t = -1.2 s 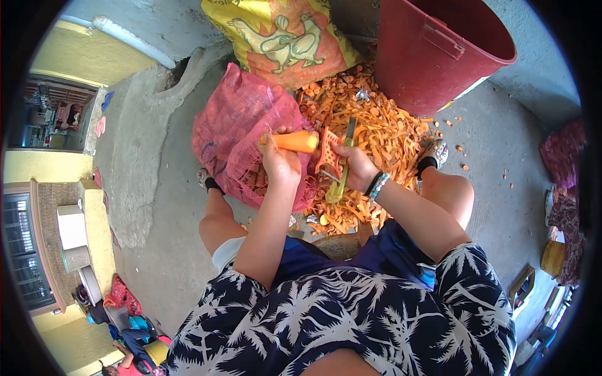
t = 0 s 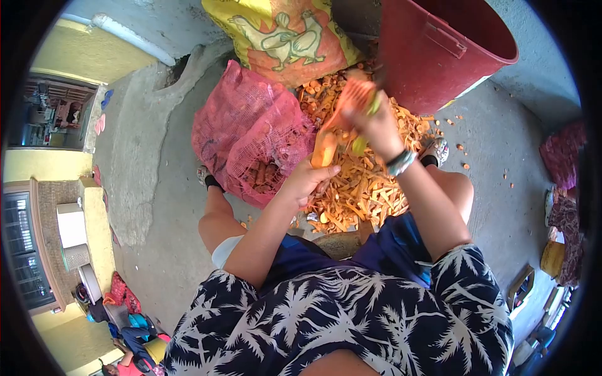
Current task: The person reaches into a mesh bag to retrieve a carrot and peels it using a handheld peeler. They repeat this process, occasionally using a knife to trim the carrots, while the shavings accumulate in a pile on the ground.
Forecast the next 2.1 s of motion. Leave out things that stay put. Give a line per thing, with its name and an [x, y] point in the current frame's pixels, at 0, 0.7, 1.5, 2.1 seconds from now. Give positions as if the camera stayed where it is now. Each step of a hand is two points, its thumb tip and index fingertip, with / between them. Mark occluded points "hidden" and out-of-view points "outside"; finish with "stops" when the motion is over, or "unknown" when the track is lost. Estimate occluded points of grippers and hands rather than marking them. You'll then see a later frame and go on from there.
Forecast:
peeled orange carrot: [324, 153] [333, 150] [316, 141] [314, 149]
orange plastic peeler: [351, 100] [385, 89] [343, 151] [344, 162]
green-handled knife: [367, 120] [394, 112] [345, 147] [335, 142]
left hand: [340, 171]/[333, 165] [334, 163]/[330, 147] [329, 151]/[323, 137] [326, 163]/[320, 152]
right hand: [353, 100]/[364, 87] [372, 98]/[378, 89] [347, 153]/[350, 142] [343, 147]/[345, 142]

